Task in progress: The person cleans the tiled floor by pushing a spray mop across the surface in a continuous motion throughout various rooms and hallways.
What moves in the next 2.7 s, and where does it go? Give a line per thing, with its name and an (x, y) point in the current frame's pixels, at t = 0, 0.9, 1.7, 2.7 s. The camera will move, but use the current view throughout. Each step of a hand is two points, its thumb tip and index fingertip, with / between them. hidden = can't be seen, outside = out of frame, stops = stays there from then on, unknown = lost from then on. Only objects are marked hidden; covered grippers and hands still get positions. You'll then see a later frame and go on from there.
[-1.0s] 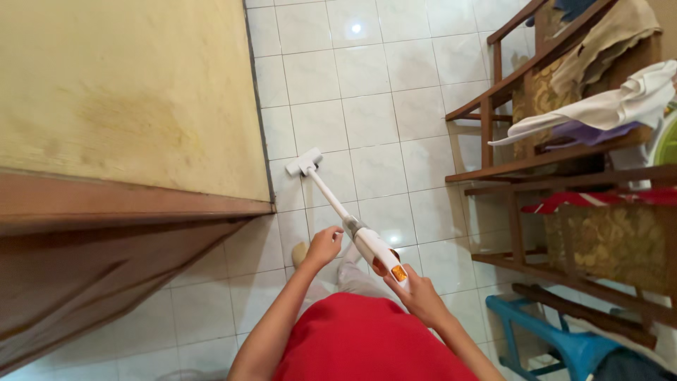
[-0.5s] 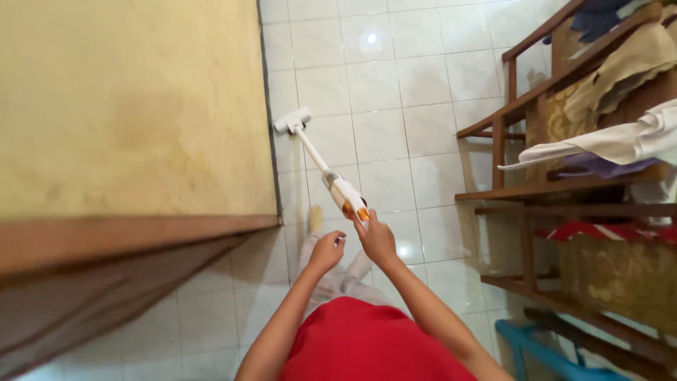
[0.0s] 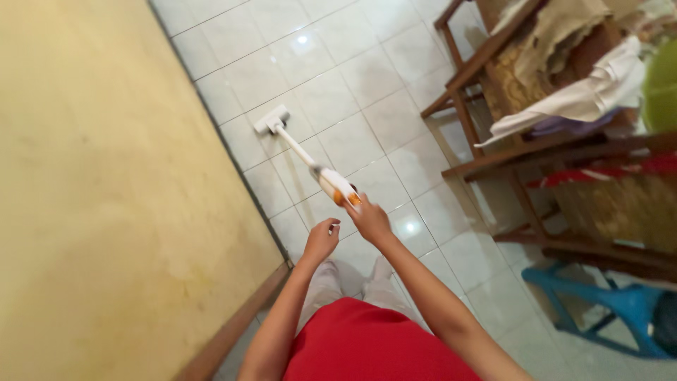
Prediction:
white stick vacuum cleaner: (315, 169) (332, 143) (443, 243) (411, 118)
left hand: (338, 226)/(339, 221) (342, 222)/(344, 219) (419, 237)/(419, 231) (374, 180)/(375, 177)
right hand: (348, 208)/(352, 200) (348, 179)/(364, 181) (475, 310)/(486, 304) (426, 150)/(439, 158)

